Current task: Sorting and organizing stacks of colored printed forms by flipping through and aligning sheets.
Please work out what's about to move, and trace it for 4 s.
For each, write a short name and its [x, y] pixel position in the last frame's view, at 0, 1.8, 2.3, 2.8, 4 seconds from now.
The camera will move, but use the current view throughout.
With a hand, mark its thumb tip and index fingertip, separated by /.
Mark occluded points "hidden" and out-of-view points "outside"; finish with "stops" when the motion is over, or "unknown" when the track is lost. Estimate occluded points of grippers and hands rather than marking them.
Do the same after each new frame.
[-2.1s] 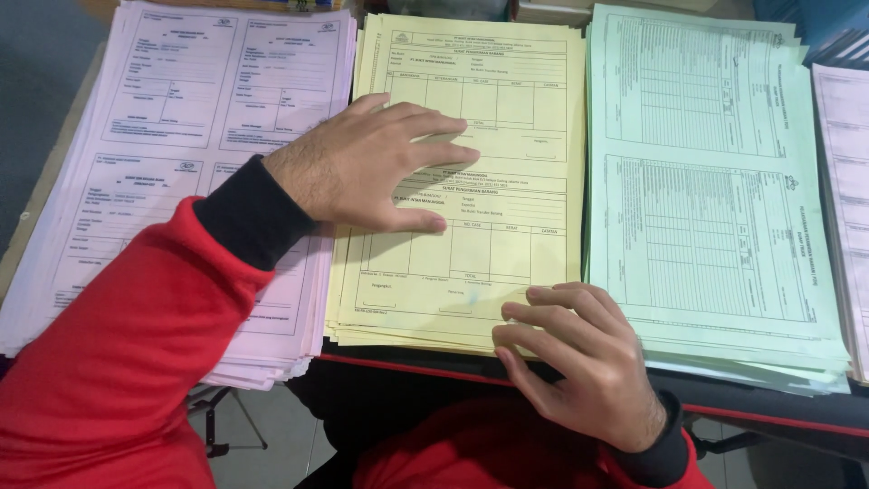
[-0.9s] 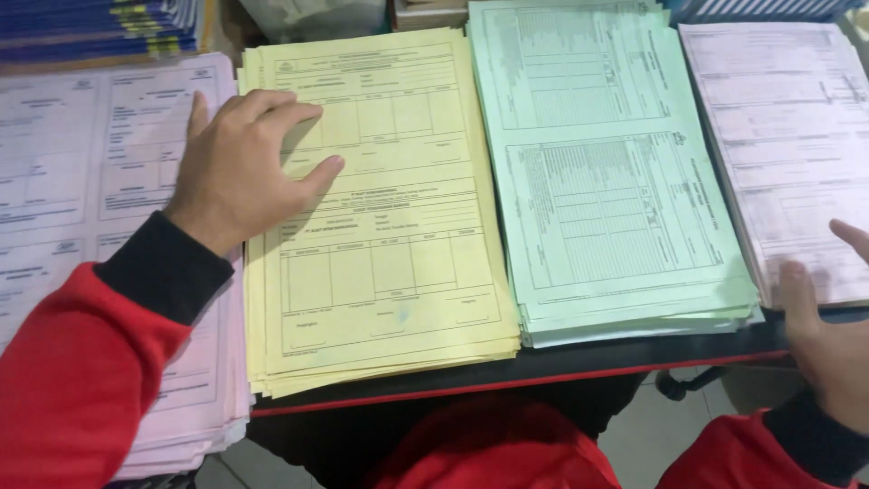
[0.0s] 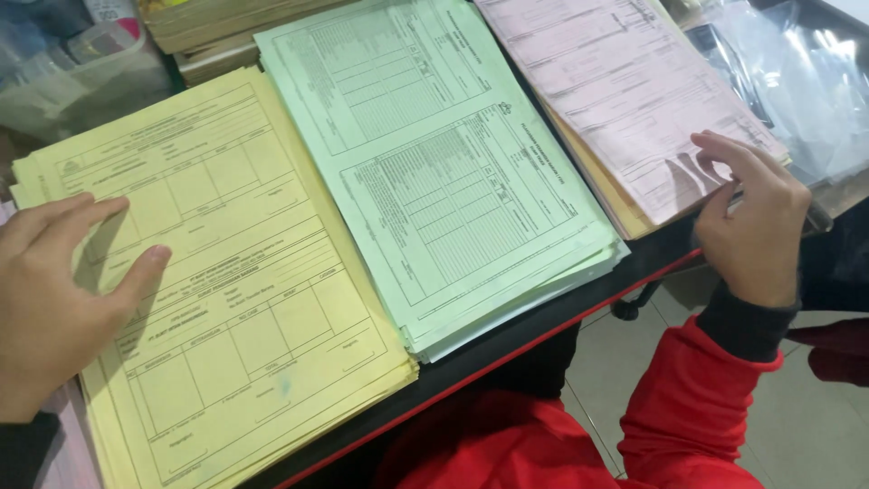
pink form with smudged sections: [625, 84] outside outside outside outside
left hand: [158, 251]/[119, 203] outside outside outside outside
right hand: [731, 188]/[696, 141] [473, 253]/[533, 280] outside outside outside

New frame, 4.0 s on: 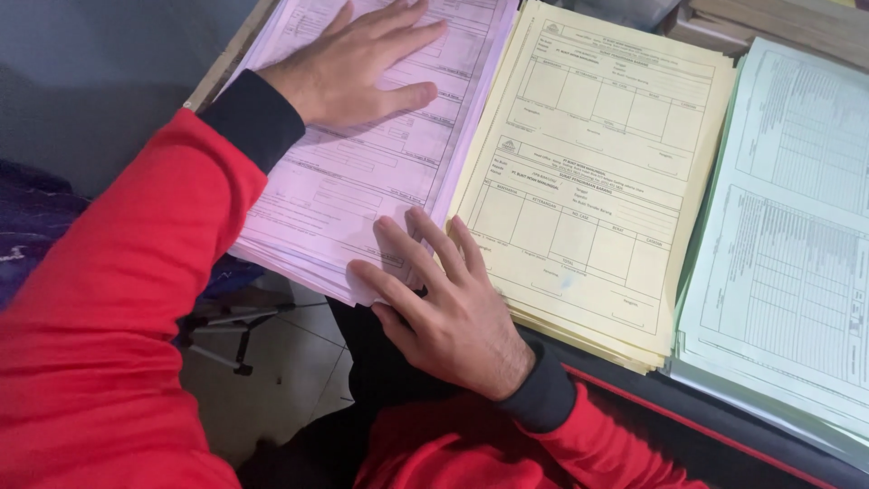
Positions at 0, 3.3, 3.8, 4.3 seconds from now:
pink form with smudged sections: [364, 136] [363, 86] stops
left hand: [434, 92]/[444, 23] [599, 69]/[585, 61] [580, 149]/[600, 119] [577, 152]/[596, 122]
right hand: [375, 301]/[359, 263] [489, 342]/[476, 306] unknown

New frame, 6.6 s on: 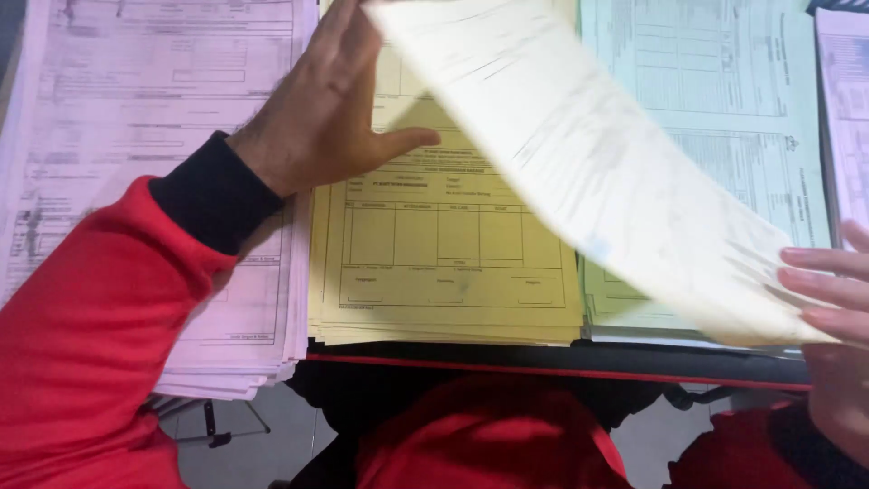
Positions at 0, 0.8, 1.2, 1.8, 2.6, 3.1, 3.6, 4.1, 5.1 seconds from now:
yellow delivery form: [597, 170] [537, 151] [492, 193] [456, 148] [453, 149] [451, 155] stops
left hand: [442, 137]/[412, 8] [476, 348]/[470, 269] [456, 281]/[520, 177] [447, 260]/[493, 162] [459, 228]/[489, 140] [455, 197]/[470, 113] [458, 205]/[475, 110] [456, 199]/[472, 107] [456, 190]/[451, 81]
right hand: [818, 365]/[807, 319] [568, 270]/[528, 272] [587, 300]/[540, 315] [593, 328]/[526, 313] [451, 327]/[474, 299] [455, 329]/[477, 309] [477, 319]/[487, 270] [476, 314]/[490, 256] [475, 304]/[491, 262]

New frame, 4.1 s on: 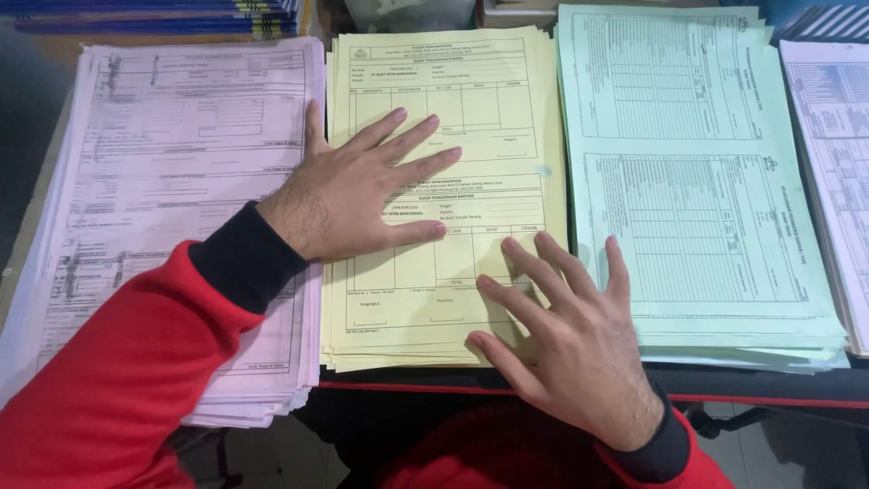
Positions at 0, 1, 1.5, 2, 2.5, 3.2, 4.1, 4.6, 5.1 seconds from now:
pink table form with ink blots: [832, 183] [832, 183] [832, 183] [832, 183] [832, 183] outside outside [560, 193] [430, 218]
left hand: [447, 232]/[459, 149] [448, 224]/[439, 126] [471, 277]/[505, 205] [465, 319]/[506, 203] [458, 330]/[516, 196] [460, 247]/[496, 203] [471, 292]/[517, 195] [474, 184]/[496, 156] [371, 189]/[390, 179]
right hand: [471, 340]/[481, 284] [469, 331]/[483, 290] [472, 324]/[484, 295] [589, 332]/[592, 309] unknown

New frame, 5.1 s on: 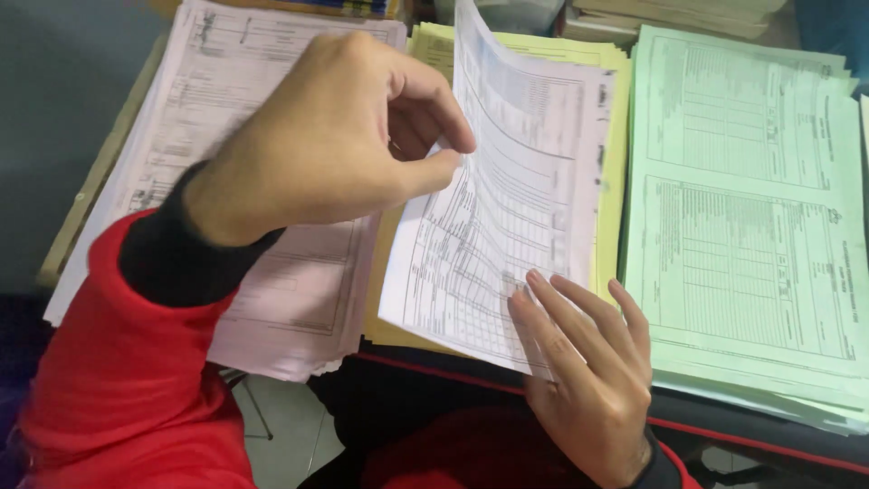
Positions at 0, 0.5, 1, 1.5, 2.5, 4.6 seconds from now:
pink table form with ink blots: [502, 204] [255, 212] [238, 203] [244, 193] [242, 191] [235, 156]
left hand: [452, 166]/[470, 159] [141, 211]/[141, 148] [95, 205]/[105, 159] [115, 195]/[102, 139] [261, 252]/[238, 161] [516, 225]/[555, 172]
right hand: [522, 309]/[515, 301] [398, 335]/[378, 341] [308, 376]/[295, 348] [303, 371]/[288, 340] [285, 388]/[279, 328] unknown

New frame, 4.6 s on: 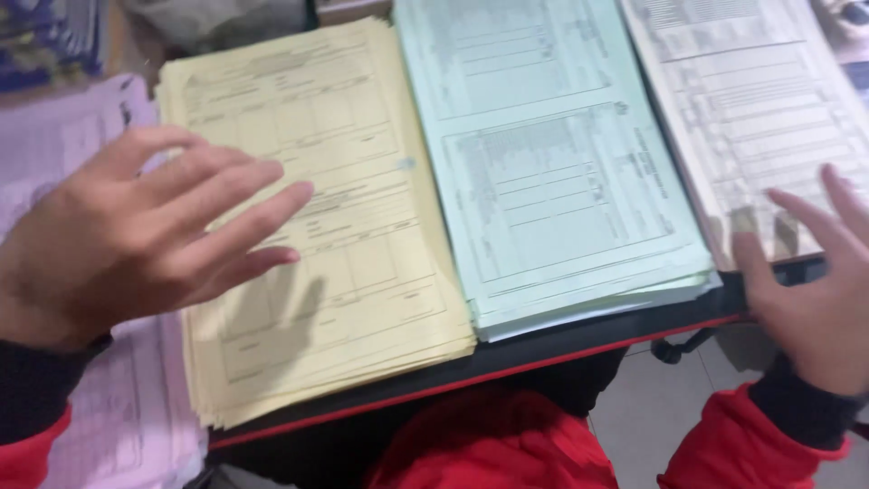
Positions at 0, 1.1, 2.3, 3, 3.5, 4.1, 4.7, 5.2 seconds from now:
yellow table form: [754, 115] [676, 67] [226, 213] [259, 208] [260, 204] [279, 203] [285, 209] [285, 209]
left hand: [292, 251]/[296, 186] [267, 160]/[269, 137] [281, 234]/[271, 154] [242, 92]/[193, 63] [319, 192]/[314, 103] [332, 244]/[348, 136] [308, 213]/[312, 105] [302, 215]/[303, 97]

